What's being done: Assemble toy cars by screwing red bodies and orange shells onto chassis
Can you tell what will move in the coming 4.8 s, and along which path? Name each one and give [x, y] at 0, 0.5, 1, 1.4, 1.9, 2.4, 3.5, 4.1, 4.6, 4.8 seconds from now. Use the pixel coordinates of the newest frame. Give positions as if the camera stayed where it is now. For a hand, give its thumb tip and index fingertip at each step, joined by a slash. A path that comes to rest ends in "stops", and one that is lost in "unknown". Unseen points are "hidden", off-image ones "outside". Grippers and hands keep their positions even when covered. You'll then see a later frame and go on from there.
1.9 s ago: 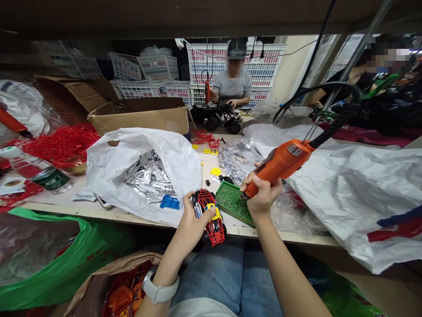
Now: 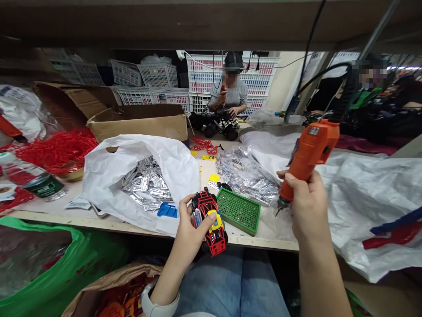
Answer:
orange electric screwdriver: [306, 158] [284, 133] stops
red toy car with yellow roof: [210, 223] [202, 182] [221, 189] [229, 193] [246, 202] [249, 205] [268, 248] [267, 265] [266, 246] [268, 244]
orange hood shell: hidden hidden hidden hidden hidden hidden [314, 244] [302, 248] [287, 220] [292, 217]
left hand: [212, 210]/[196, 197] [205, 172]/[189, 167] [223, 179]/[210, 170] [235, 184]/[218, 174] [257, 193]/[236, 179] [260, 197]/[237, 179] [288, 249]/[278, 211] [296, 254]/[293, 221] [287, 225]/[282, 216] [293, 236]/[279, 215]
right hand: [285, 173]/[287, 169] [318, 182]/[332, 174] unknown

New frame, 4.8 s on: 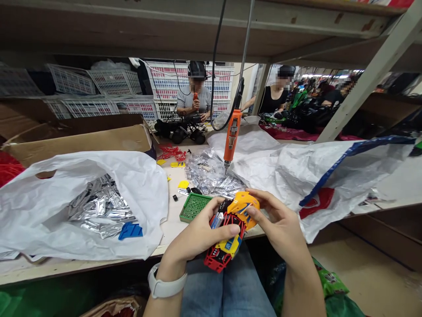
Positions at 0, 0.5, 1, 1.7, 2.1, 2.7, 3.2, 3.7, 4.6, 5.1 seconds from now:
orange electric screwdriver: [232, 137] [232, 137] [232, 137] [232, 137] [232, 137] [219, 152] [210, 161] [206, 156] [193, 154] [210, 160]
red toy car with yellow roof: [226, 238] [225, 236] [228, 235] [213, 234] [177, 243] [179, 244] [178, 243] [181, 243] [182, 241] [183, 245]
orange hood shell: [243, 208] [239, 210] [236, 206] [218, 206] [176, 217] [174, 219] [173, 219] [174, 219] stops
left hand: [241, 225]/[235, 208] [243, 222]/[237, 210] [233, 211]/[232, 203] [223, 204]/[221, 205] [178, 211]/[176, 207] [176, 209]/[173, 209] [174, 211]/[173, 212] stops
right hand: [247, 207]/[245, 194] [241, 208]/[237, 196] [237, 213]/[235, 207] [219, 210]/[218, 211] [249, 143]/[241, 149] [199, 168]/[203, 164] [191, 175]/[196, 175] [191, 166]/[198, 165] [170, 174]/[177, 177] [193, 172]/[197, 173]

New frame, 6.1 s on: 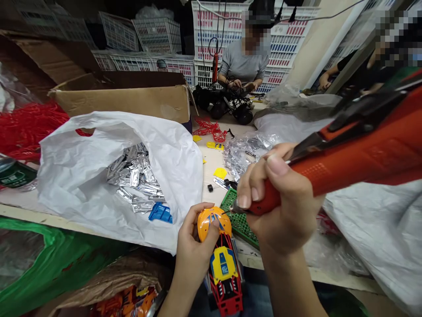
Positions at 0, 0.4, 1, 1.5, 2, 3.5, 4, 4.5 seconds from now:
orange electric screwdriver: [343, 158] [313, 138] [315, 133] [306, 165] [309, 165] [338, 174] [340, 175] [333, 180]
red toy car with yellow roof: [222, 262] [223, 261] [224, 261] [224, 261] [224, 265] [225, 262] [225, 263] [232, 279]
orange hood shell: [214, 224] [214, 223] [214, 223] [217, 223] [221, 226] [221, 223] [222, 223] [233, 240]
left hand: [215, 217]/[212, 210] [217, 217]/[213, 210] [217, 218]/[214, 209] [216, 219]/[215, 210] [230, 237]/[222, 211] [218, 221]/[226, 223] [220, 222]/[229, 224] [241, 253]/[238, 219]
right hand: [265, 156]/[270, 169] [222, 162]/[232, 173] [226, 163]/[234, 168] [252, 172]/[257, 176] [253, 171]/[259, 175] [267, 167]/[273, 181] [269, 166]/[274, 183] [261, 173]/[268, 188]

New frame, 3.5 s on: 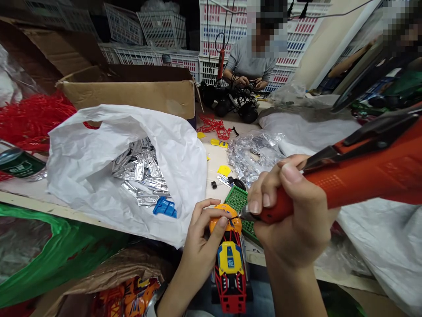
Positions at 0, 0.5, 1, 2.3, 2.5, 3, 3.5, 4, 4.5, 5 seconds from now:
orange electric screwdriver: [356, 172] [357, 172] [353, 177] [320, 152] [322, 161] [383, 153] [348, 120] stops
red toy car with yellow roof: [229, 257] [229, 257] [235, 273] [236, 276] [236, 276] [237, 273] [227, 256] [254, 263] outside hidden
orange hood shell: [226, 219] [226, 220] [236, 236] [224, 240] [223, 241] [232, 234] [215, 222] [232, 227] outside hidden
left hand: [223, 217]/[231, 219] [225, 218]/[233, 221] [244, 249]/[242, 216] [243, 231]/[239, 209] [240, 233]/[237, 206] [237, 238]/[234, 214] [222, 221]/[212, 208] [237, 273]/[228, 235] unknown
right hand: [280, 163]/[285, 178] [282, 163]/[287, 179] [274, 169]/[281, 184] [206, 194]/[223, 208] [207, 199]/[226, 217] [325, 167]/[323, 161] [299, 231]/[312, 213] [249, 268]/[255, 223] outside/[120, 303] [246, 249]/[236, 226]

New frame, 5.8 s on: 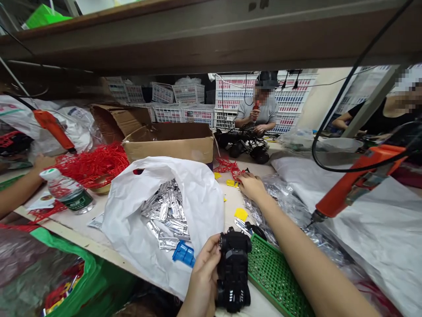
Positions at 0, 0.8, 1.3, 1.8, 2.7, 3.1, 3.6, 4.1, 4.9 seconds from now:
black toy car chassis: [233, 269] [251, 237] [305, 274] [285, 263] [280, 290] outside outside outside outside
red roll-cage body: [239, 176] [296, 246] [306, 271] [294, 265] outside outside outside outside outside
left hand: [223, 245]/[226, 235] [229, 232]/[240, 213] [359, 310]/[294, 258] [314, 268]/[268, 238] [282, 246]/[274, 251] [330, 285]/[304, 295] outside/[327, 310] outside/[322, 297] [350, 315]/[313, 270]
right hand: [234, 186]/[236, 179] [338, 262]/[337, 263] [350, 296]/[343, 295] [336, 294]/[334, 299] unknown

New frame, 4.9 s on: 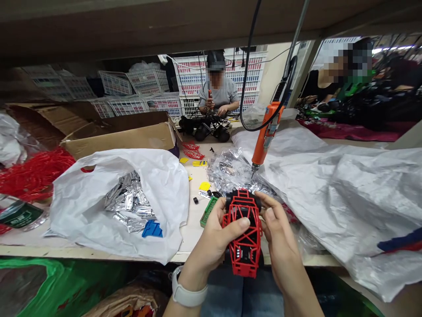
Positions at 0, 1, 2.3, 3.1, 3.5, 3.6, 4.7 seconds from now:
black toy car chassis: [243, 229] [206, 210] [204, 213] [213, 222] [211, 224] [211, 226] [207, 215]
red roll-cage body: [244, 232] [206, 211] [200, 217] [211, 225] [209, 227] [208, 229] [208, 217]
silver and blue side panel: hidden hidden [209, 202] [226, 214] [225, 219] [218, 223] [222, 211]
left hand: [248, 218]/[240, 204] [209, 207]/[203, 192] [189, 209]/[199, 196] [203, 211]/[205, 199] [204, 210]/[212, 202] [203, 209]/[214, 203] [209, 214]/[196, 198]
right hand: [265, 208]/[254, 195] [218, 230]/[219, 202] [213, 207]/[211, 197] [232, 224]/[225, 209] [234, 228]/[222, 213] [234, 232]/[217, 227] [227, 221]/[223, 217]

